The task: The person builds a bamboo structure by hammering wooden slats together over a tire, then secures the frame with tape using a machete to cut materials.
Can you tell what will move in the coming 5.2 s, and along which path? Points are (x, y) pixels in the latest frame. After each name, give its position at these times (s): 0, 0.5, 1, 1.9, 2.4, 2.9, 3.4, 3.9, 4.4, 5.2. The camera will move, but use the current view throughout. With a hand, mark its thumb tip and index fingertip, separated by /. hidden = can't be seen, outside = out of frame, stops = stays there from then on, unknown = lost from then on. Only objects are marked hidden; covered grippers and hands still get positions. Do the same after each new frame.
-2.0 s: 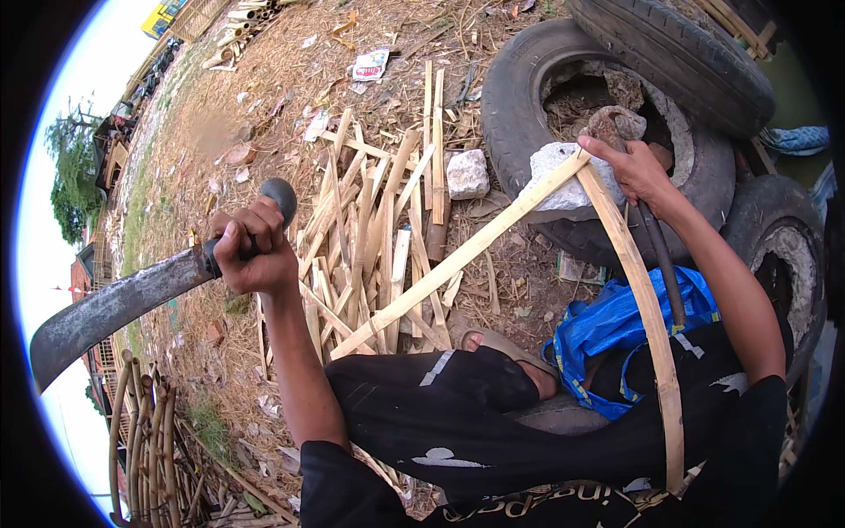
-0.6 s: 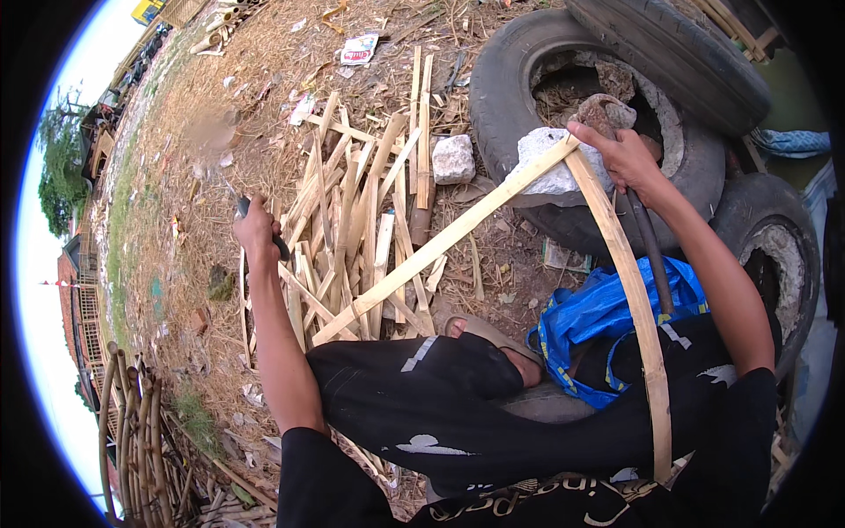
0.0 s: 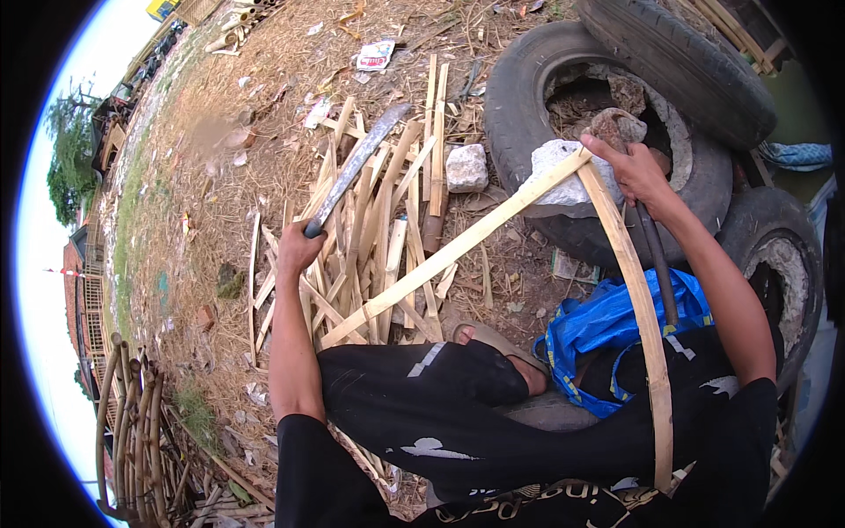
machete with black handle: (346, 176) (404, 184) (414, 201) stops
rusty claw hammer: (644, 218) (649, 213) (653, 217) (649, 216) (661, 217) (649, 223) (650, 208) (638, 219) (644, 206) (654, 216)
two bamboo slats joined in a V: (581, 161) (591, 162) (592, 162) (587, 160) (603, 163) (589, 165) (584, 155) (579, 169) (583, 158) (596, 162)
left hand: (321, 232)/(316, 230) (390, 222)/(365, 220) (389, 239)/(373, 230) unknown
right hand: (588, 142)/(619, 174) (599, 138)/(619, 166) (601, 140)/(626, 172) (591, 138)/(620, 170) (608, 142)/(625, 172) (590, 148)/(623, 178) (593, 131)/(625, 165) (586, 147)/(605, 172) (599, 139)/(622, 172) (603, 143)/(633, 179)

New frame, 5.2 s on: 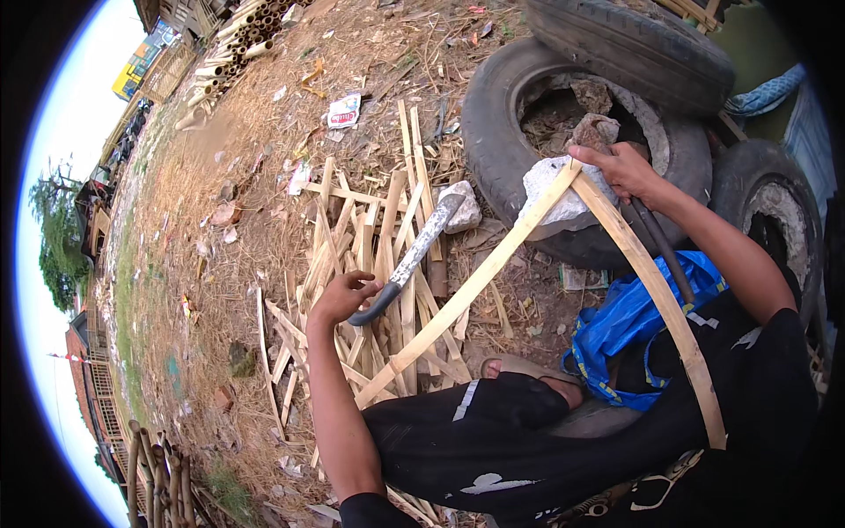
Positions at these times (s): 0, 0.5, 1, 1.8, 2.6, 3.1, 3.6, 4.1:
machete with black handle: (413, 257) (406, 260) (409, 263) (412, 259) (444, 249) stops
left hand: (381, 287)/(371, 281) (394, 315)/(376, 315) (375, 325)/(356, 319) (376, 315)/(362, 315) unknown
right hand: (573, 154)/(609, 179) (573, 151)/(610, 175) (566, 154)/(604, 180) (576, 151)/(613, 178) (568, 157)/(607, 182) (559, 162)/(594, 184) (572, 158)/(606, 185) (589, 127)/(613, 171)

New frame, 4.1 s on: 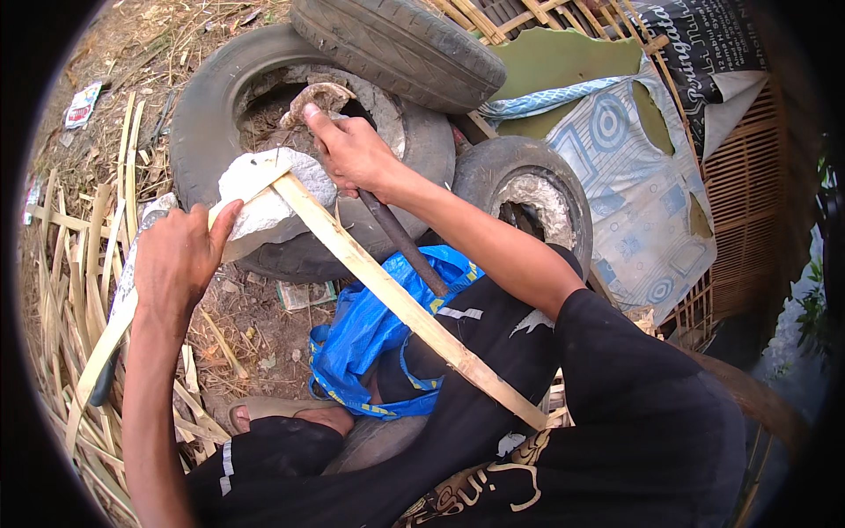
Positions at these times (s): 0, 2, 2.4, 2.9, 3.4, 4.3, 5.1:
rusty claw hammer: (370, 202) (666, 311) (637, 195) (445, 150) (388, 188) (359, 198) (361, 209)

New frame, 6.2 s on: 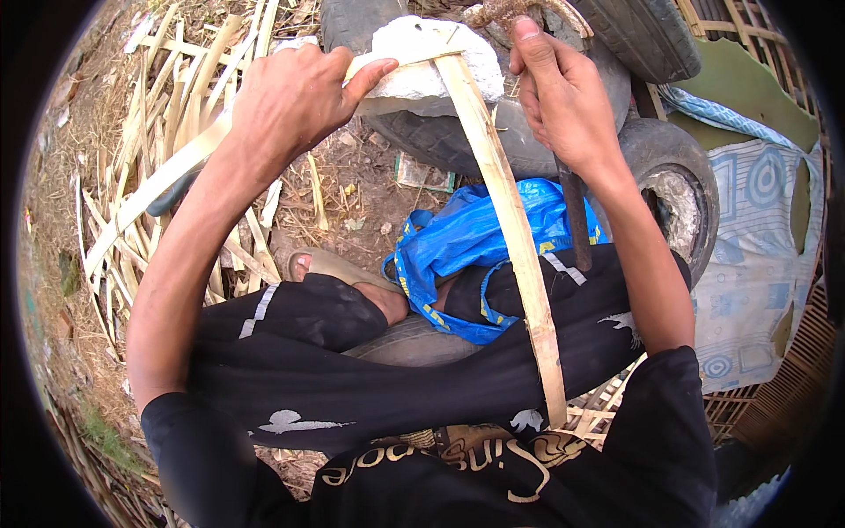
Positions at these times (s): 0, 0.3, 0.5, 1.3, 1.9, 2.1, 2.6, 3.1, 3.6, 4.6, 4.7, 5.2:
rusty claw hammer: (561, 139) (568, 138) (566, 118) (558, 143) (575, 139) (565, 133) (580, 128) (594, 130) (576, 136) (513, 133) (520, 133) (520, 121)
left hand: (388, 67)/(325, 76) (390, 72)/(329, 81) (394, 72)/(329, 82) (388, 77)/(327, 83) (382, 82)/(326, 89) (386, 84)/(331, 92) (387, 82)/(330, 90) (385, 83)/(327, 93) (385, 83)/(328, 94) (404, 66)/(329, 121) (408, 71)/(341, 108) (400, 53)/(307, 110)
right hand: (523, 28)/(516, 71) (525, 24)/(531, 71) (551, 24)/(543, 71) (540, 18)/(529, 73) (524, 15)/(531, 60) (527, 16)/(527, 62) outside/(550, 48) outside/(548, 62) (523, 24)/(542, 71) (452, 60)/(463, 85) (462, 63)/(470, 85) (467, 52)/(461, 81)

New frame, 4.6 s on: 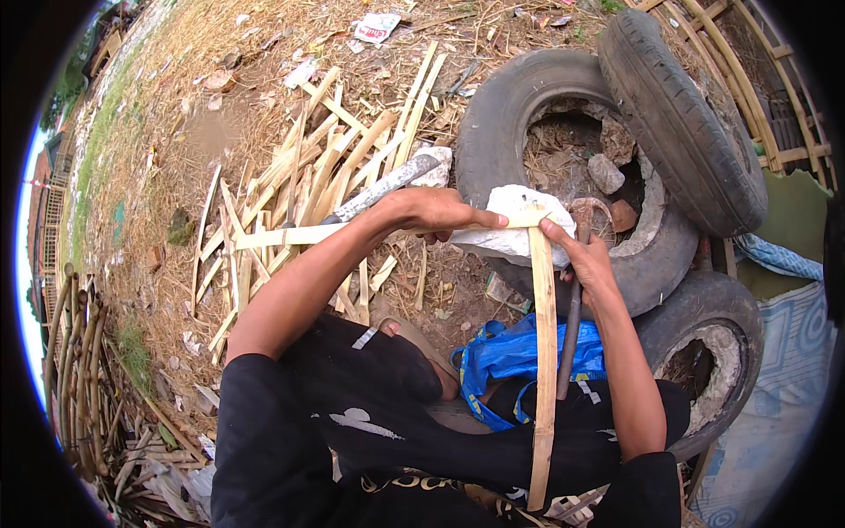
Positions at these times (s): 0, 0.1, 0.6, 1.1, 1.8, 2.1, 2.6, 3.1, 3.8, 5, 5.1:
rusty claw hammer: (577, 288) (582, 289) (581, 283) (714, 369) hidden hidden outside outside outside (444, 33) (440, 59)
two bamboo slats joined in a V: (536, 222) (542, 229) (541, 230) (561, 271) hidden outside outside outside outside stops
flat white stone block: (519, 226) (524, 229) (524, 222) (535, 223) hidden outside outside outside outside stops
left hand: (509, 227)/(450, 244) (511, 231)/(460, 236) (506, 223)/(437, 240) (410, 223)/(222, 310) unknown
right hand: (545, 226)/(554, 238) (551, 229)/(559, 239) (555, 224)/(551, 238) (626, 197)/(606, 256) unknown

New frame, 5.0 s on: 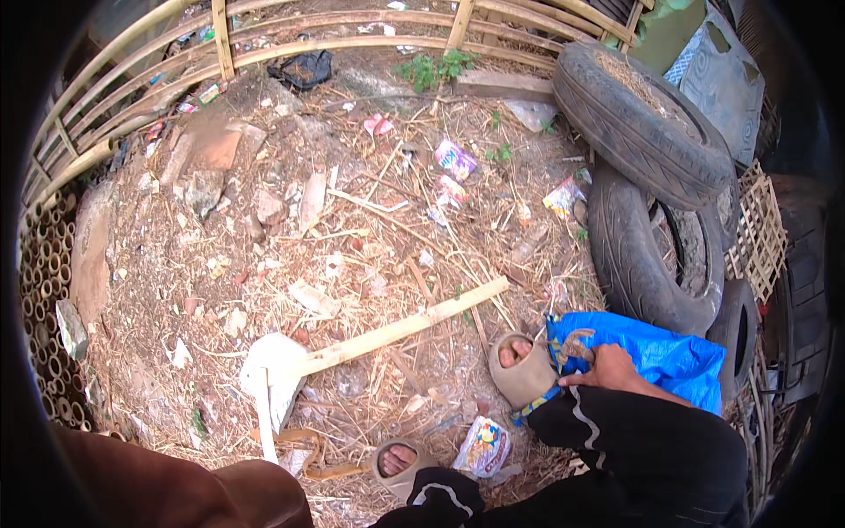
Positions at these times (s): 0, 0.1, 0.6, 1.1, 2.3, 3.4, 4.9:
rusty claw hammer: (588, 354) (582, 359) (639, 346) (604, 348) (660, 309) (714, 333) hidden
two bamboo slats joined in a V: (277, 371) (277, 371) (277, 371) (277, 371) (277, 371) (260, 340) (789, 95)
flat white stone block: (275, 376) (275, 376) (275, 376) (275, 376) (275, 376) (281, 341) (783, 116)
blue plastic bag: (654, 359) (654, 359) (654, 359) (676, 388) (608, 372) (708, 320) hidden
left hand: (437, 492)/(380, 437) (462, 449)/(436, 373) (586, 313)/(587, 273) (537, 339)/(533, 336) (498, 261)/(497, 251) (298, 367)/(242, 326) (799, 134)/(765, 98)
right hand: (562, 379)/(578, 341) (562, 381)/(587, 367) (617, 352)/(632, 353) (594, 348)/(601, 350) (638, 294)/(642, 296) (699, 308)/(701, 311) unknown

